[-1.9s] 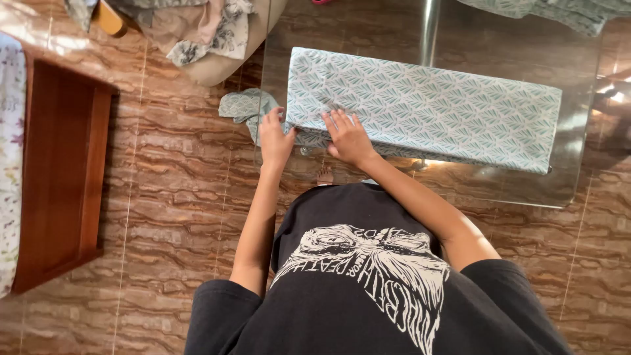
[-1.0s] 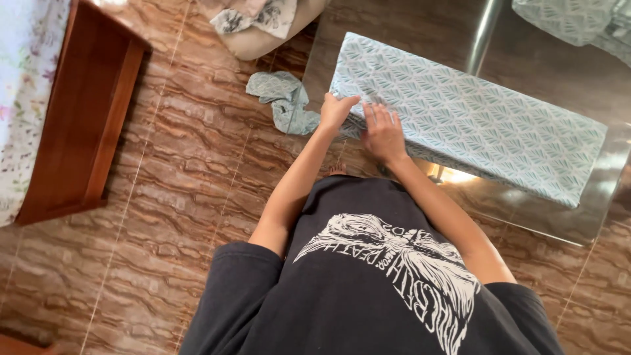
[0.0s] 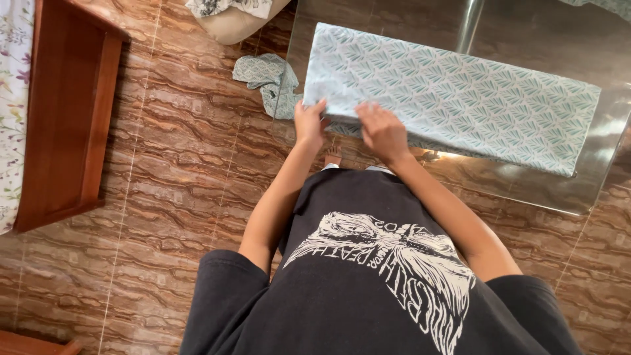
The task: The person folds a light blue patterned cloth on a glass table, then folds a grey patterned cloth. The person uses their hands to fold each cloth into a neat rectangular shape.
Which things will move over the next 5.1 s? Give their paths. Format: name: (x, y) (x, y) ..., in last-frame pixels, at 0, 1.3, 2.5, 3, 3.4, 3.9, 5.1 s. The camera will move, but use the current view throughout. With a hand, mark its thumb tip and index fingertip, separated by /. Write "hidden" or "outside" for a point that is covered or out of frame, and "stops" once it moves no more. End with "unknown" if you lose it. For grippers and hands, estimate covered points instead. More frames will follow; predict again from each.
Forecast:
long folded light blue leaf-patterned cloth: (449, 101) (423, 106) (416, 125) (283, 79) stops
left hand: (324, 100)/(313, 94) (305, 62)/(302, 42) (372, 165)/(392, 149) (435, 155)/(442, 131) (334, 110)/(322, 88) (203, 159)/(179, 149) (129, 120)/(127, 106)
right hand: (366, 125)/(358, 105) (311, 135)/(301, 105) (449, 184)/(444, 172) (468, 152)/(484, 129) (483, 143)/(498, 122) (332, 124)/(341, 98) (176, 124)/(182, 120)

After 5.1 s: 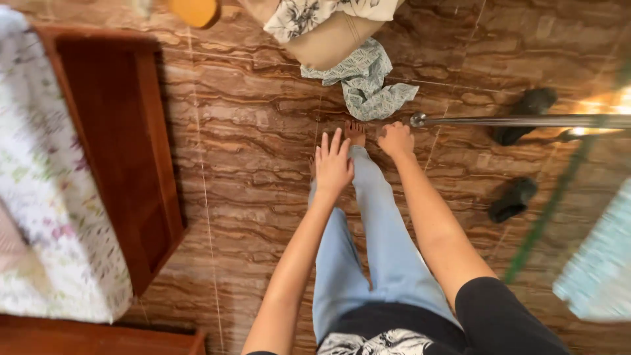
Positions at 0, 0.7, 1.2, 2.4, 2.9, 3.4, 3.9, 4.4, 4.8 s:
smaller grey-blue leaf-patterned cloth: (365, 83) (391, 107) (390, 173) outside outside outside (563, 204) (569, 213) (622, 211)
left hand: (351, 161)/(347, 139) (357, 156)/(354, 137) (421, 238)/(421, 227) outside outside outside outside outside (598, 309)/(612, 308)
right hand: (381, 140)/(385, 129) (392, 124)/(402, 119) (468, 239)/(468, 222) outside outside outside outside outside outside

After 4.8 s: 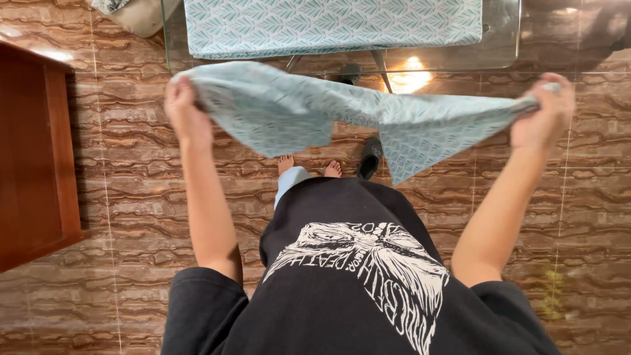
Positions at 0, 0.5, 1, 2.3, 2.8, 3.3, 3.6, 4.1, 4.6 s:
smaller grey-blue leaf-patterned cloth: (360, 108) (371, 94) (375, 99) (336, 115) (339, 132) (337, 139) (332, 123) (310, 101) (353, 96)
left hand: (184, 78)/(190, 75) (160, 82)/(153, 67) (190, 63)/(182, 52) (321, 79)/(316, 64) (337, 91)/(340, 80) (345, 92)/(345, 83) (329, 84)/(330, 75) (248, 63)/(249, 56) (247, 94)/(251, 91)
right hand: (538, 90)/(550, 77) (606, 71)/(609, 69) (589, 80)/(593, 80) (389, 118)/(380, 102) (347, 96)/(357, 87) (349, 100)/(360, 90) (345, 114)/(337, 110) (390, 104)/(388, 106) (459, 64)/(467, 54)

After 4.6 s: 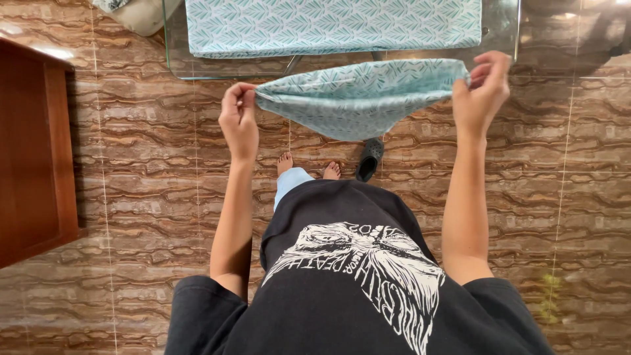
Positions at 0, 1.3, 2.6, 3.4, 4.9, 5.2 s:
smaller grey-blue leaf-patterned cloth: (360, 99) (372, 92) (355, 125) (396, 108) (352, 116) (349, 115)
left hand: (254, 93)/(258, 91) (312, 79)/(309, 66) (334, 132)/(333, 110) (243, 108)/(236, 102) (275, 75)/(270, 74) (264, 80)/(259, 77)
right hand: (466, 71)/(475, 62) (457, 83)/(459, 65) (375, 104)/(362, 92) (563, 71)/(567, 73) (349, 78)/(347, 72) (345, 82)/(346, 80)

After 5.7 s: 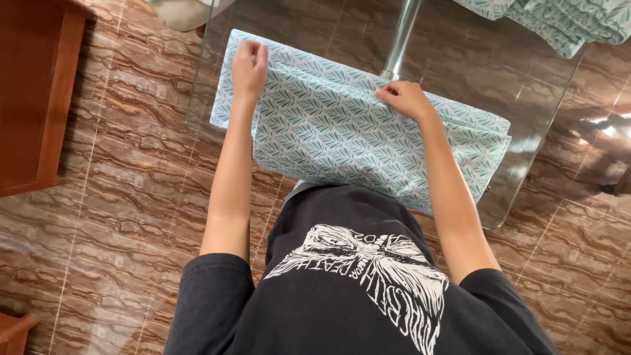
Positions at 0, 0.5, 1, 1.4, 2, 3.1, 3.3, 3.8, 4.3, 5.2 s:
smaller grey-blue leaf-patterned cloth: (370, 140) (379, 143) (371, 155) (364, 157) (359, 145) (366, 150) (367, 147) (358, 144) (358, 142) (381, 67)
left hand: (264, 44)/(261, 50) (285, 98)/(288, 95) (295, 77)/(282, 78) (282, 76)/(286, 74) (272, 58)/(273, 60) (252, 65)/(252, 81) (246, 72)/(246, 82) (170, 81)/(179, 79) (170, 56)/(183, 62) (250, 86)/(235, 74)
right hand: (376, 95)/(382, 97) (301, 103)/(300, 84) (302, 146)/(295, 138) (289, 81)/(292, 76) (408, 145)/(424, 137) (485, 152)/(486, 146) (499, 145)/(495, 143) (523, 197)/(529, 187) (519, 197)/(527, 199) (463, 165)/(483, 159)

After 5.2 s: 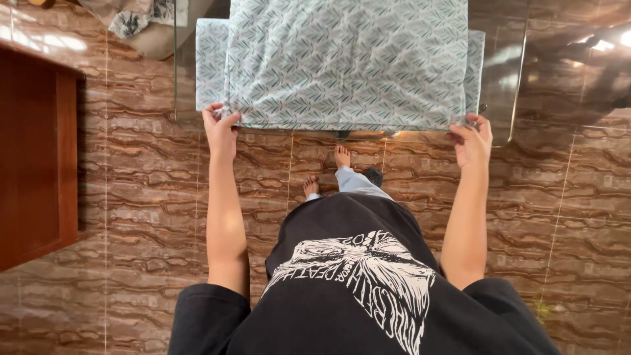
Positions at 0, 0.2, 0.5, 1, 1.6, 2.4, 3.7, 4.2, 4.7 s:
smaller grey-blue leaf-patterned cloth: (347, 59) (346, 62) (351, 66) (343, 54) (343, 71) (349, 32) (372, 75) (372, 89) (352, 73)
left hand: (236, 112)/(220, 106) (232, 111)/(222, 112) (302, 117)/(306, 118) (333, 126)/(342, 125) (348, 136)/(354, 137) (316, 133)/(321, 124) (224, 64)/(217, 63) (259, 66)/(220, 20) (304, 91)/(298, 87)
right hand: (453, 125)/(471, 114) (450, 121)/(464, 118) (449, 118)/(469, 114) (461, 66)/(475, 53) outside outside (549, 61)/(558, 57) (503, 94)/(577, 47) (423, 96)/(449, 72)

